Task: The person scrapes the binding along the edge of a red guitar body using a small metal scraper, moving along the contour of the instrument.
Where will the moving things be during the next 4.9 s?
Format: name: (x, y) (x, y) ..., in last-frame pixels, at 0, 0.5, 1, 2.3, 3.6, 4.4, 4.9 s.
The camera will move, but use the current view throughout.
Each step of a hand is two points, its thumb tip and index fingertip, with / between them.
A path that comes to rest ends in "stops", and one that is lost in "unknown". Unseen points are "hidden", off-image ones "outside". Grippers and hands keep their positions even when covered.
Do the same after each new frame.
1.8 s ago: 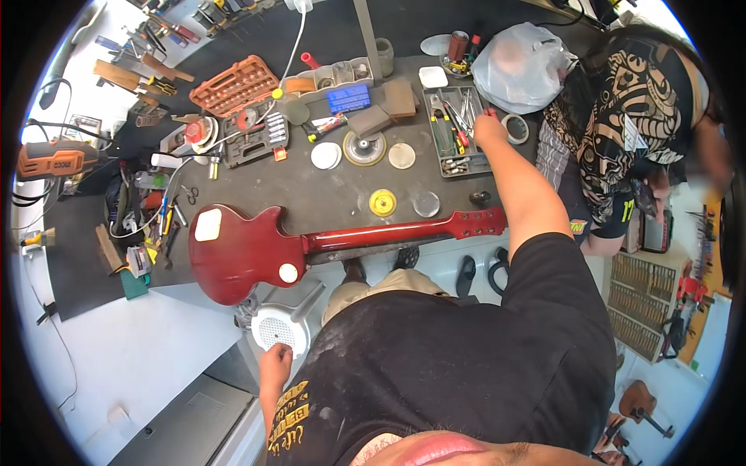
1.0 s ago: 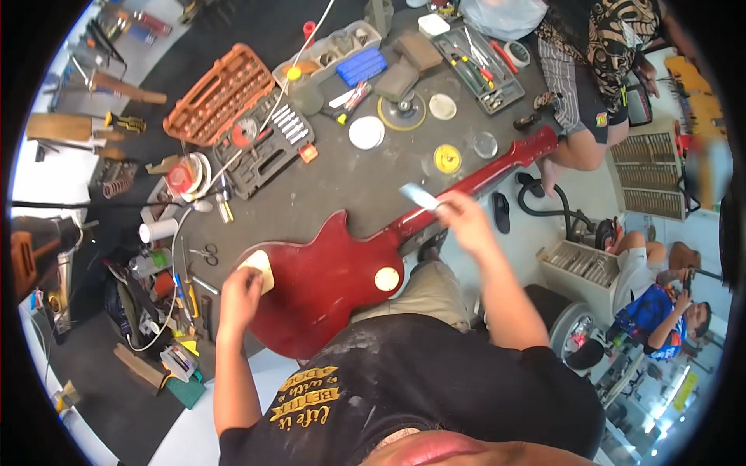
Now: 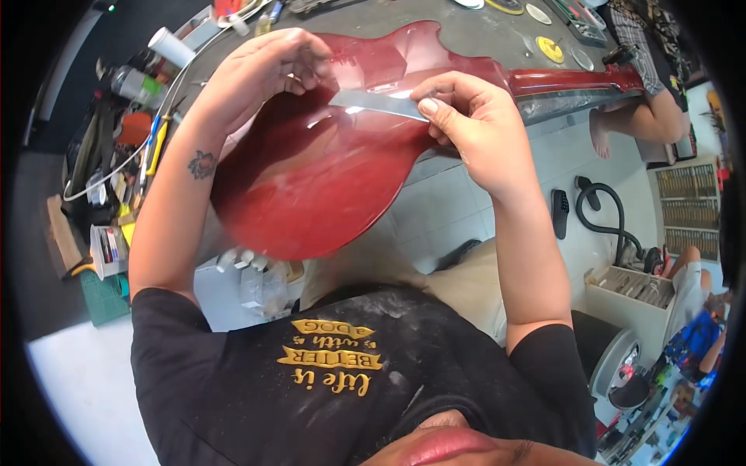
thin metal scraper blade: (382, 104) (281, 216) (278, 243) (276, 239) (290, 253) (290, 257) (281, 251)
left hand: (297, 35)/(324, 54) (257, 215)/(260, 203) (271, 227)/(254, 214) (262, 224)/(259, 217) (275, 236)/(277, 227) (275, 239)/(278, 230) (266, 234)/(269, 224)
right hand: (427, 102)/(418, 98) (311, 212)/(309, 206) (304, 250)/(295, 239) (300, 251)/(299, 237) (305, 265)/(313, 253) (304, 268)/(312, 258) (292, 263)/(299, 250)

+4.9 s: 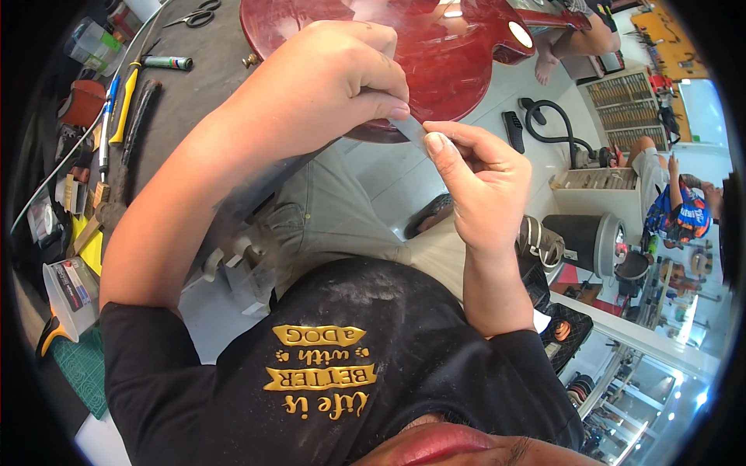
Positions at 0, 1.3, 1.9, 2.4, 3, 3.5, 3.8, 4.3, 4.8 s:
red electric guitar: (417, 30) (401, 28) (371, 18) (340, 13) (317, 21) stops
thin metal scraper blade: (411, 129) hidden (528, 16) outside (271, 39) (286, 109) (290, 109) (291, 111) (299, 112)
left hand: (391, 110)/(394, 96) (288, 14)/outside (235, 1)/outside (222, 1)/outside (239, 44)/(265, 31) (266, 116)/(278, 99) (268, 108)/(263, 97) (274, 108)/(262, 95) (283, 107)/(275, 97)
right hand: (432, 139)/(430, 126) (557, 43)/(554, 37) (536, 28)/(532, 24) outside (289, 19)/(275, 8) (307, 98)/(309, 92) (311, 97)/(310, 92) (314, 101)/(306, 97) (321, 104)/(313, 100)

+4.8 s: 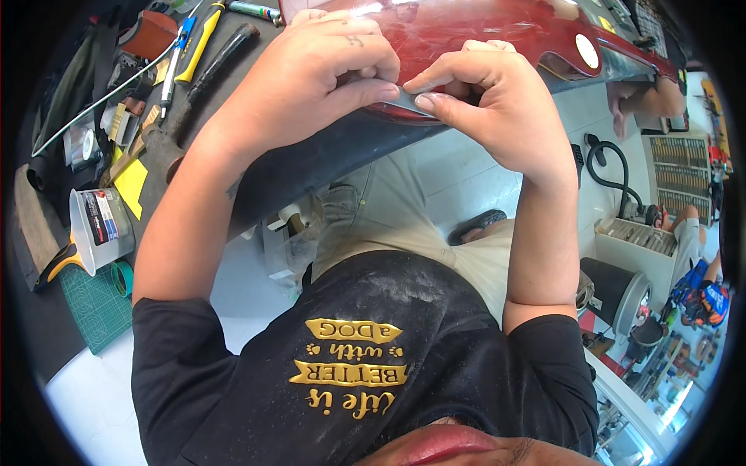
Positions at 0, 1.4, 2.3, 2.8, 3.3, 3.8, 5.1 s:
thin metal scraper blade: (407, 101) (405, 105) (399, 103) (413, 119) (409, 119) (404, 125) (397, 122)
left hand: (391, 91)/(386, 78) (378, 94)/(376, 86) (376, 95)/(376, 85) (384, 94)/(383, 83) (391, 92)/(389, 81) (397, 98)/(395, 84) (390, 92)/(390, 79)
right hand: (433, 100)/(423, 92) (422, 107)/(422, 100) (422, 111)/(432, 106) (436, 129)/(445, 115) (422, 148)/(429, 119) (415, 157)/(420, 129) (406, 153)/(414, 125)

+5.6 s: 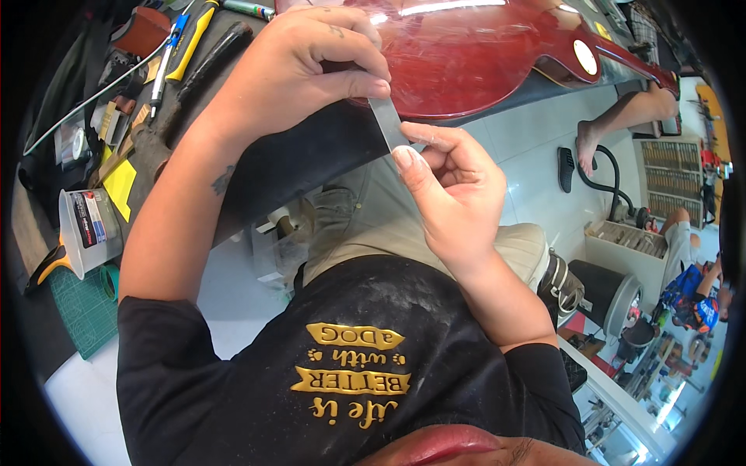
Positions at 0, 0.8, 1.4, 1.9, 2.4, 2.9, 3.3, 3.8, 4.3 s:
thin metal scraper blade: (389, 123) (383, 119) (385, 117) (388, 120) (386, 115) (370, 119) (396, 117) stops
left hand: (384, 87)/(385, 75) (379, 87)/(378, 75) (377, 90)/(375, 79) (380, 89)/(376, 78) (381, 80)/(372, 75) (369, 89)/(362, 75) (378, 86)/(375, 76) stops
right hand: (398, 156)/(404, 126) (397, 152)/(398, 128) (400, 146)/(404, 122) (404, 149)/(408, 126) (406, 142)/(407, 122) (394, 145)/(394, 125) (422, 144)/(423, 125) (420, 146)/(421, 129) (417, 146)/(418, 129)

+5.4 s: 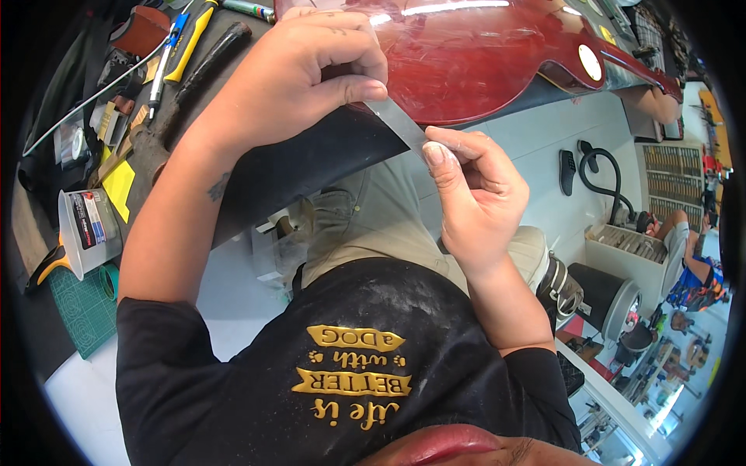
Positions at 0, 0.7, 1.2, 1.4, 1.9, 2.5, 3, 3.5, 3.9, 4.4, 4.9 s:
thin metal scraper blade: (401, 123) (399, 126) (397, 122) (398, 127) (396, 125) (398, 129) (394, 123) (377, 124) (413, 154) (469, 194) (387, 48)
left hand: (384, 93)/(368, 81) (381, 94)/(372, 82) (381, 91)/(367, 82) (384, 91)/(369, 82) (382, 97)/(371, 86) (384, 92)/(378, 82) (379, 93)/(368, 84) (360, 93)/(349, 82) (366, 82)/(362, 74) (353, 96)/(371, 77) outside
right hand: (428, 150)/(431, 134) (427, 155)/(429, 139) (427, 151)/(426, 134) (422, 159)/(425, 144) (421, 155)/(423, 137) (421, 163)/(426, 145) (422, 152)/(421, 136) (399, 147)/(402, 131) (447, 190)/(449, 175) (492, 219)/(493, 207) (423, 35)/(408, 29)

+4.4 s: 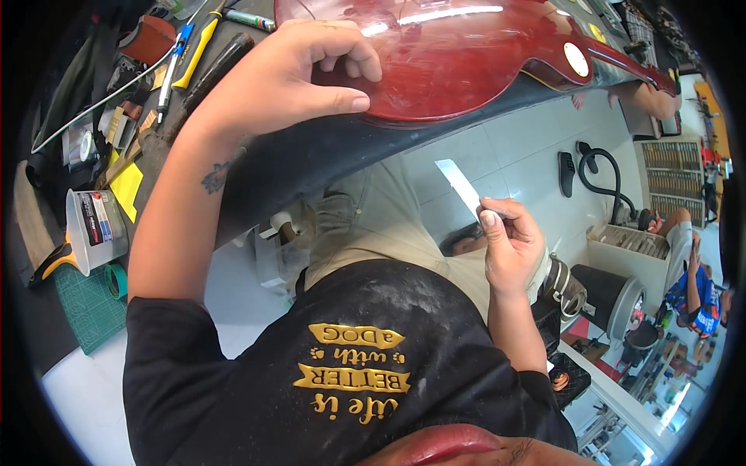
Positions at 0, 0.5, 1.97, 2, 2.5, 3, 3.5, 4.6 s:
thin metal scraper blade: (463, 190) (376, 53) (360, 93) stops
left hand: (347, 99)/(363, 81) (308, 4)/outside (337, 101)/(340, 91) stops
right hand: (486, 213)/(486, 202) (408, 40)/(394, 35) (384, 73)/(399, 54) (382, 75)/(397, 56) (380, 86)/(400, 70) (383, 87)/(400, 71) (380, 85)/(398, 69) (375, 88)/(394, 69)

